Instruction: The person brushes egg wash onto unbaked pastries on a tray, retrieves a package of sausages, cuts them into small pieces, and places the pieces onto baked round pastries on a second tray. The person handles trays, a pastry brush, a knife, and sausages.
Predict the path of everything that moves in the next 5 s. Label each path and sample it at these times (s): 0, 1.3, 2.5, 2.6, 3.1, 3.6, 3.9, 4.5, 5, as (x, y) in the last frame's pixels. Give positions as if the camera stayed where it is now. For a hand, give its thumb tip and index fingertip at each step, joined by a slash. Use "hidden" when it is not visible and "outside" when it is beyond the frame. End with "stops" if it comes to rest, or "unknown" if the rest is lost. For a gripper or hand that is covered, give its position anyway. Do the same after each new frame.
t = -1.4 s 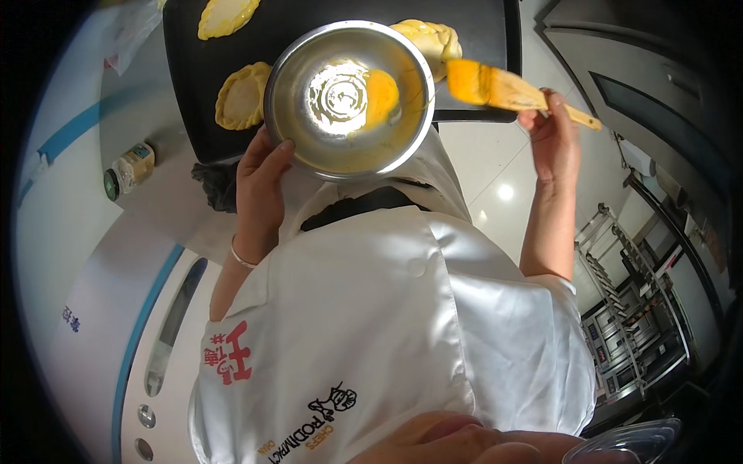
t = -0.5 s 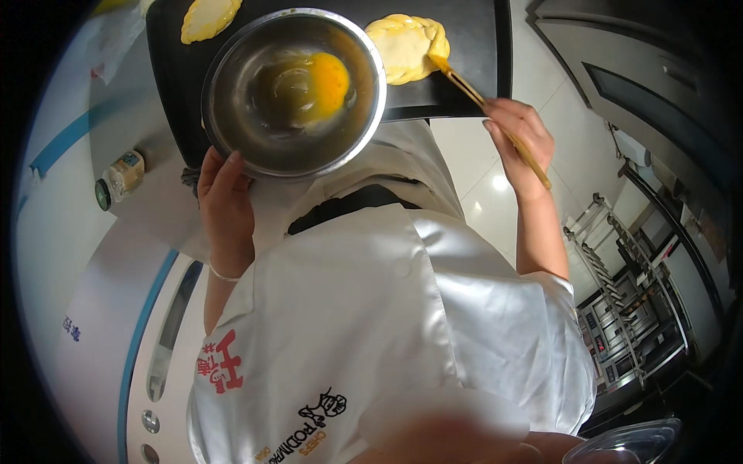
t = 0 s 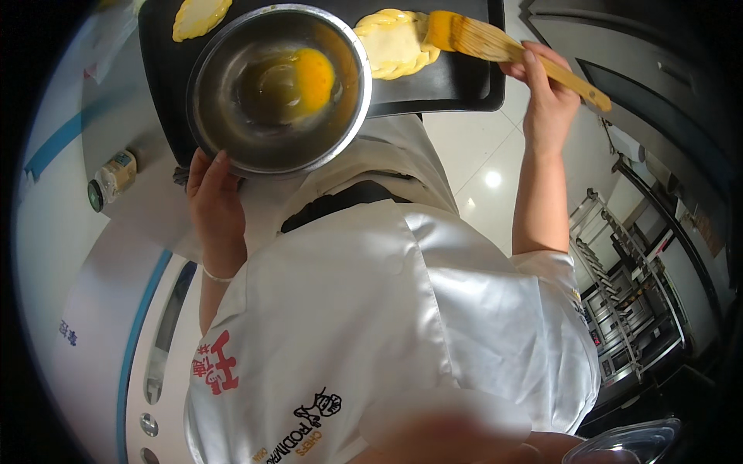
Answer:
steel bowl of egg wash: (279, 90) (268, 89) (273, 88) (272, 89) (268, 90) (256, 91) (235, 89) (227, 93) (228, 93)
wooden pastry brush: (517, 53) (492, 66) (473, 118) (472, 118) (514, 77) (480, 95) (452, 44) (392, 94) (394, 111)
left hand: (218, 153)/(218, 139) (204, 158)/(206, 140) (206, 160)/(207, 140) (205, 160)/(207, 140) (205, 162)/(206, 143) (197, 163)/(199, 145) (183, 168)/(186, 148) (181, 171)/(183, 151) (180, 172)/(183, 153)
right hand: (525, 53)/(523, 43) (480, 62)/(485, 57) (473, 120)/(480, 114) (471, 124)/(477, 117) (511, 87)/(514, 76) (487, 108)/(474, 92) (452, 51)/(442, 37) (407, 108)/(388, 103) (409, 122)/(392, 112)

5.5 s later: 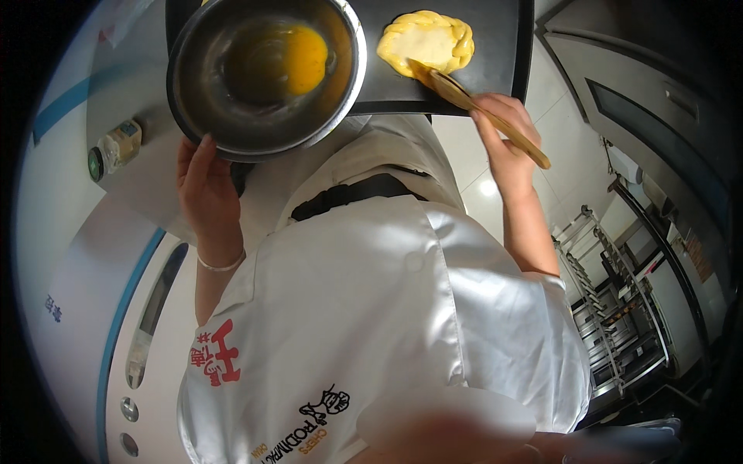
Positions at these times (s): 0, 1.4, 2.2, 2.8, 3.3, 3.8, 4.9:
steel bowl of egg wash: (266, 67) (307, 68) (313, 2) (269, 11) (260, 14) (262, 13) (269, 13)
wooden pastry brush: (477, 109) (459, 50) outside outside outside outside outside
left hand: (199, 143)/(203, 124) (255, 129)/(255, 113) (247, 53)/(254, 39) (206, 77)/(210, 63) (199, 83)/(203, 65) stops
right hand: (474, 111)/(479, 102) (468, 42)/(461, 35) outside outside outside outside outside

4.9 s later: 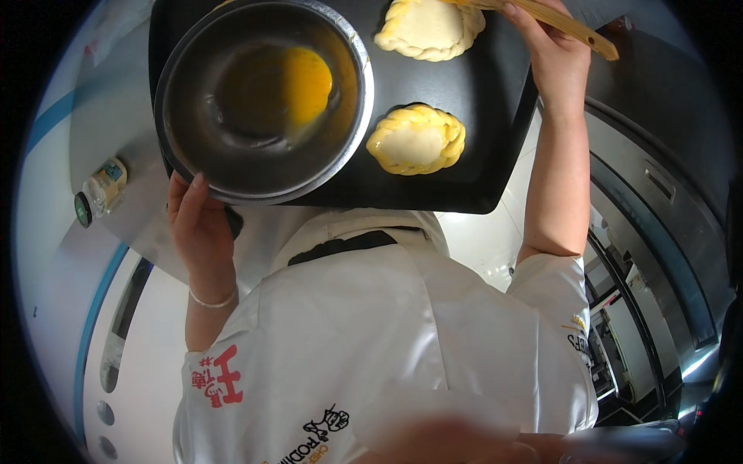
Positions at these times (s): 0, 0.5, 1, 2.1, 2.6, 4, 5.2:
steel bowl of egg wash: (264, 100) (264, 101) (267, 99) (274, 102) (273, 102) (290, 115) (243, 102)
wooden pastry brush: (528, 8) (552, 42) (558, 60) (545, 95) (475, 111) (495, 72) (499, 90)
left hand: (192, 181)/(196, 160) (192, 182)/(197, 157) (193, 183)/(199, 159) (203, 184)/(207, 161) (198, 186)/(203, 165) (225, 185)/(226, 168) (170, 203)/(171, 167)
right hand: (513, 9)/outside (559, 47)/(562, 35) (566, 66)/(568, 55) (542, 100)/(551, 91) (464, 116)/(475, 102) (505, 81)/(507, 65) (502, 98)/(508, 85)

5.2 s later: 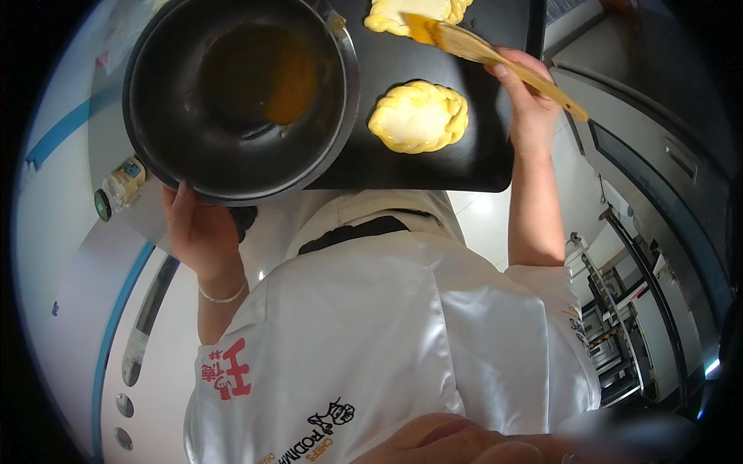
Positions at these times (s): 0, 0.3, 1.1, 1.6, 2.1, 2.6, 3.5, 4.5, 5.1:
wooden pastry brush: (493, 58) (530, 61) (516, 68) (550, 45) (451, 30) outside outside hidden outside
right hand: (498, 67)/(501, 52) (524, 73)/(529, 59) (499, 66)/(508, 61) (545, 53)/(549, 40) (454, 38)/(456, 20) outside outside outside outside

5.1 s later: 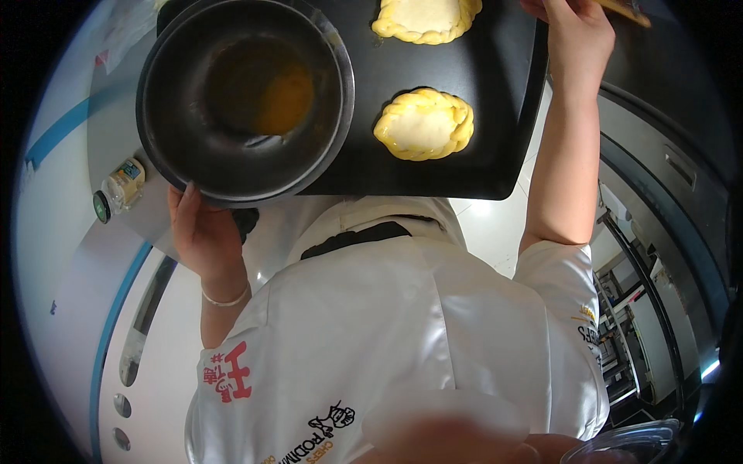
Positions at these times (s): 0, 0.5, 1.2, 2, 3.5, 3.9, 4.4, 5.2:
steel bowl of egg wash: (245, 100) (241, 100) (249, 97) (246, 160) (112, 71) stops
wooden pastry brush: (604, 3) (442, 60) (567, 53) (334, 125) (118, 50) stops
black tray of unbaked pastries: (362, 64) (362, 64) (362, 64) (362, 64) (362, 64) (400, 44) (380, 34) (238, 163)
spice jar with green lid: (120, 189) (120, 189) (120, 189) (120, 189) (89, 147) (83, 114) stops
dark gray cloth: (246, 220) (246, 220) (246, 220) (246, 220) (246, 220) (246, 220) (131, 184) (116, 134)
left hand: (186, 191)/(187, 163) (178, 192)/(183, 162) (190, 188)/(192, 160) (219, 201)/(226, 188) (109, 127)/(100, 143) (148, 161)/(133, 163) (156, 182)/(139, 177) (222, 261)/(222, 260)
right hand: outside (438, 55)/(426, 40) (563, 60)/(569, 47) (409, 152)/(419, 111) (524, 202)/(535, 185) (563, 158)/(574, 151) (529, 122)/(531, 105) (328, 94)/(319, 78)

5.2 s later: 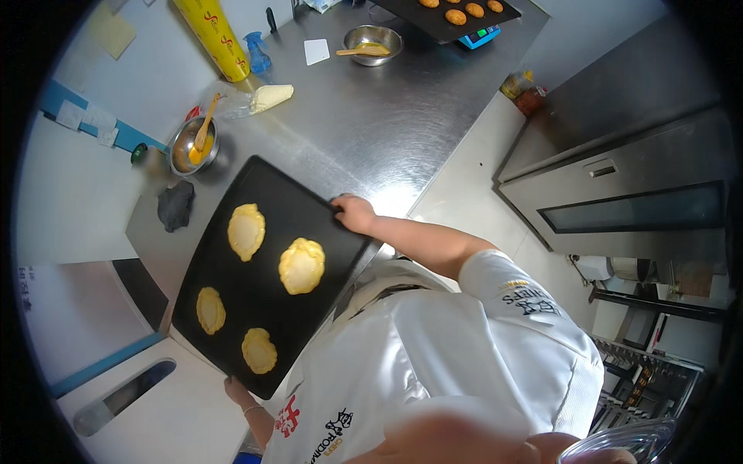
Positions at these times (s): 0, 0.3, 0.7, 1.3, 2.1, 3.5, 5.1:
black tray of unbaked pastries: (258, 282) (228, 284) (237, 272) (237, 272) (237, 272) (237, 272) hidden
black tray of baked round pastries: (453, 9) (453, 9) (453, 9) (434, 2) (456, 127) (354, 134) hidden
stainless steel refrigerator door: hidden hidden hidden hidden hidden (514, 150) (523, 172)
package of sausages: hidden hidden hidden hidden hidden (455, 128) (402, 142)
left hand: (230, 375)/(229, 376) (224, 379)/(220, 379) (286, 240)/(269, 232) (406, 35)/(405, 46) (410, 217)/(413, 216) (456, 218)/(452, 220) (379, 174)/(382, 171)
right hand: (338, 215)/(331, 205) (336, 204)/(329, 192) (475, 84)/(473, 82) (491, 23)/(490, 23) (518, 147)/(520, 145) (521, 164)/(529, 159) (562, 172)/(571, 162)

